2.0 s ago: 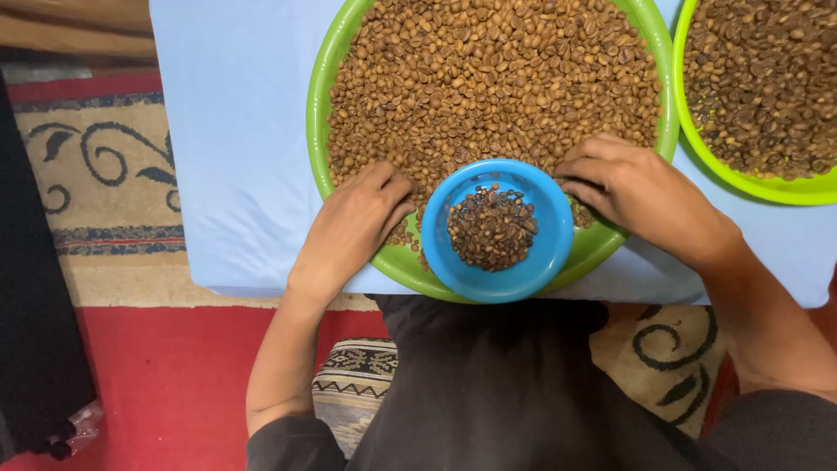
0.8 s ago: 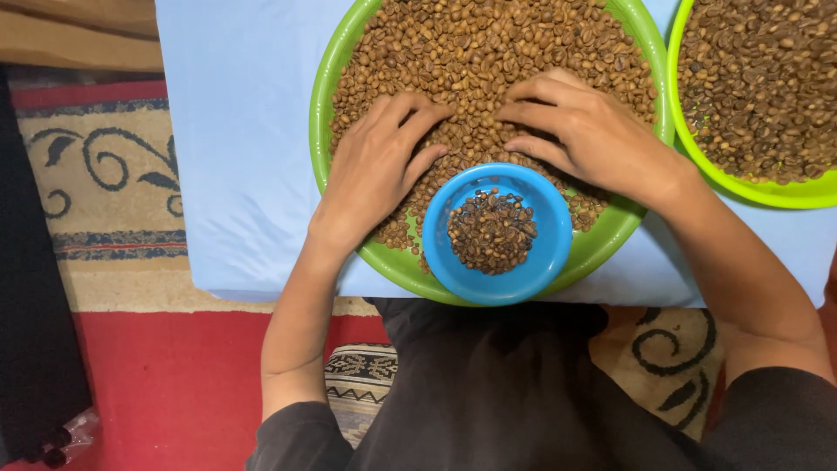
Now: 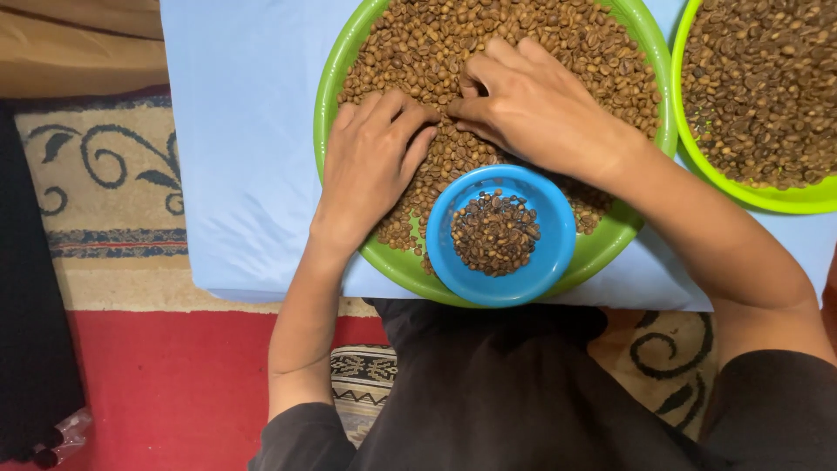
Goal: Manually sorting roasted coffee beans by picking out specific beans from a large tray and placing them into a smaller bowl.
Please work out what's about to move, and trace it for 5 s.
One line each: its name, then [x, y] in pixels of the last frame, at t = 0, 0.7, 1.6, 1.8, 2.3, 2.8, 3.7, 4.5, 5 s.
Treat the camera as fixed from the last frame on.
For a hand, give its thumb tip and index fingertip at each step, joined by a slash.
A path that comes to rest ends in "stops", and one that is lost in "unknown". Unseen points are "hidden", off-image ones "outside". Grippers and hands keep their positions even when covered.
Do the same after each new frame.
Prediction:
left hand: [431, 129]/[431, 116] [465, 113]/[462, 100] [470, 164]/[467, 154] [483, 219]/[488, 210] [480, 238]/[487, 235] [475, 202]/[474, 195] [468, 130]/[477, 120] [483, 152]/[489, 113] [435, 166]/[449, 150]
right hand: [466, 126]/[454, 106] [528, 152]/[526, 139] [513, 246]/[499, 231] [528, 169]/[525, 155] [488, 125]/[494, 109] [507, 123]/[510, 112] [507, 245]/[497, 231] [577, 190]/[582, 125] [548, 182]/[512, 153]

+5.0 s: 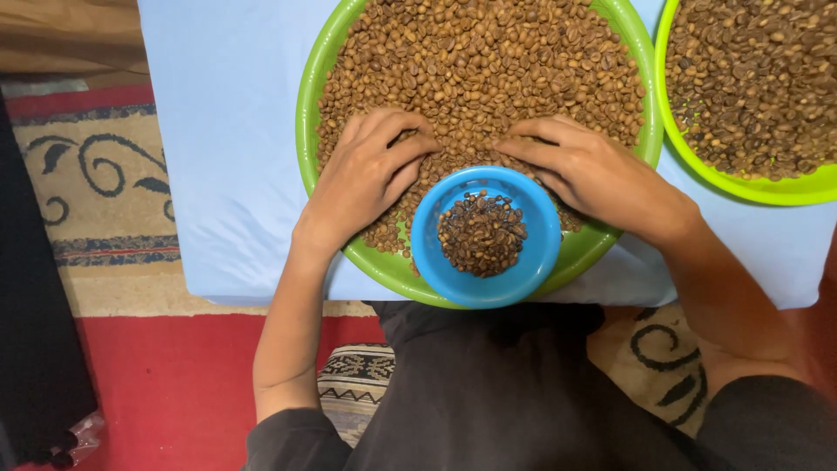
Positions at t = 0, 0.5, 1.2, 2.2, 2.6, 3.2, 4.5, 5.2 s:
left hand: [419, 164]/[433, 148] [434, 141]/[437, 120] [419, 173]/[411, 130] [411, 198]/[416, 162] [412, 171]/[378, 117] [455, 143]/[455, 96] [484, 111]/[478, 98] [438, 154]/[445, 132]
right hand: [536, 176]/[498, 148] [498, 121]/[486, 99] [506, 154]/[490, 119] [559, 150]/[552, 130] [545, 135]/[554, 64] [503, 140]/[487, 106] [522, 108]/[517, 88] [556, 127]/[554, 116]

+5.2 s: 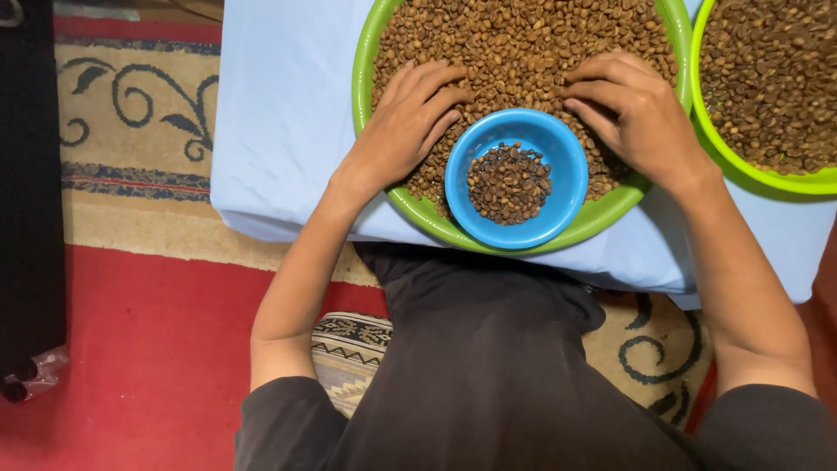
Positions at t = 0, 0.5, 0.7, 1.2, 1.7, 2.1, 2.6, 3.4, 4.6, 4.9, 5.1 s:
roasted coffee bean: hidden hidden hidden hidden hidden hidden [476, 132] [488, 157] hidden hidden hidden
left hand: [457, 116]/[466, 96] [422, 162]/[427, 109] [423, 149]/[425, 122] [447, 94]/[453, 72] [469, 94]/[473, 81] [463, 94]/[466, 87] [469, 136]/[467, 130] [480, 157]/[484, 150] [460, 97]/[462, 89] [454, 93]/[451, 88] [447, 96]/[449, 82]
right hand: [569, 105]/[569, 94] [598, 149]/[596, 109] [590, 144]/[592, 122] [509, 91]/[494, 74] [529, 91]/[522, 77] [536, 88]/[528, 70] [520, 100]/[515, 87] [535, 126]/[533, 95] [503, 97]/[490, 83] [483, 98]/[467, 84] [485, 103]/[479, 98]

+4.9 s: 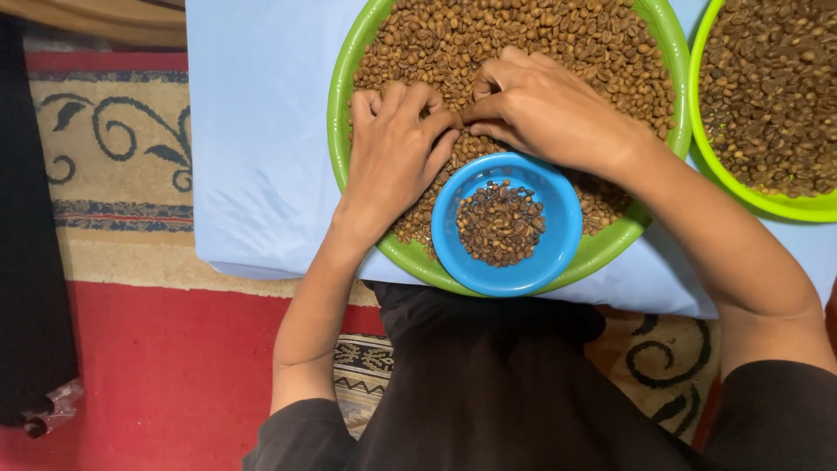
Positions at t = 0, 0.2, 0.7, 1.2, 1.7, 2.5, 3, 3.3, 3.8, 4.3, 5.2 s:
roasted coffee bean: hidden hidden [492, 132] [513, 195] hidden hidden hidden hidden hidden hidden hidden
left hand: [454, 128]/[450, 123] [446, 138]/[448, 123] [456, 162]/[453, 139] [487, 205]/[482, 196] [496, 210]/[486, 204] [485, 95]/[485, 79] [489, 88]/[485, 83] [469, 100]/[464, 90] [461, 112]/[461, 96] [498, 106]/[499, 89] [497, 106]/[504, 95]
right hand: [484, 129]/[467, 114] [486, 134]/[480, 128] [505, 141]/[494, 123] [526, 201]/[521, 186] [523, 218]/[519, 201] [518, 121]/[526, 113] [528, 114]/[525, 101] [516, 108]/[518, 97] [535, 102]/[537, 86] [549, 139]/[543, 127] [532, 117]/[524, 105]

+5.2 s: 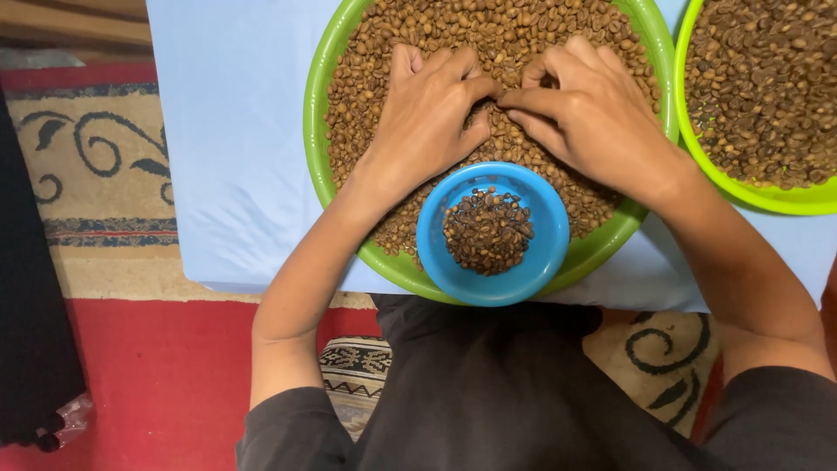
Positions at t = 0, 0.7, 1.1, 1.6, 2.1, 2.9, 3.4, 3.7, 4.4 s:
roasted coffee bean: hidden hidden hidden hidden hidden [541, 106] [535, 167] hidden hidden
left hand: [482, 106]/[490, 94] [506, 104]/[491, 97] [490, 108]/[490, 99] [499, 107]/[492, 104] [489, 139]/[493, 131] [485, 205]/[488, 196] [485, 222]/[487, 213] [474, 209]/[473, 193] [426, 144]/[428, 130]
right hand: [519, 116]/[510, 103] [563, 131]/[557, 115] [561, 116]/[558, 97] [547, 108]/[549, 89] [544, 109]/[539, 94] [552, 110]/[548, 101] [543, 178]/[541, 157] [511, 230]/[500, 212] [502, 146]/[500, 132]

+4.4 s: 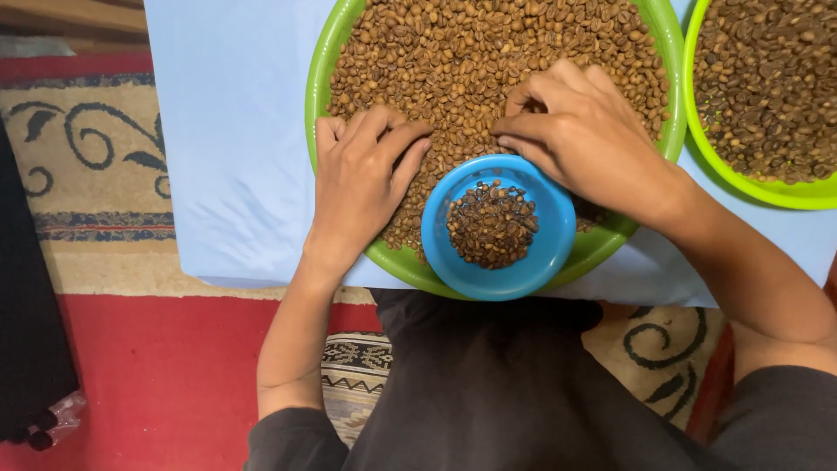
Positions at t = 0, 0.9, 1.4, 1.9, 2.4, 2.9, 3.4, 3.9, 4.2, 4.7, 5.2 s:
left hand: [427, 142]/[428, 127] [444, 133]/[447, 122] [468, 144]/[477, 127] [476, 142]/[477, 139] [464, 139]/[466, 133] [471, 142]/[476, 136] [473, 147]/[469, 138] [446, 138]/[449, 129] [443, 139]/[446, 133] [451, 138]/[452, 127] [452, 137]/[448, 132]
right hand: [504, 144]/[502, 129] [532, 130]/[533, 116] [524, 134]/[520, 114] [526, 131]/[518, 115] [547, 142]/[547, 132] [509, 241]/[494, 222] [562, 144]/[562, 128] [515, 148]/[493, 128] [519, 137]/[498, 131] [514, 131]/[506, 116] [517, 161]/[511, 143]

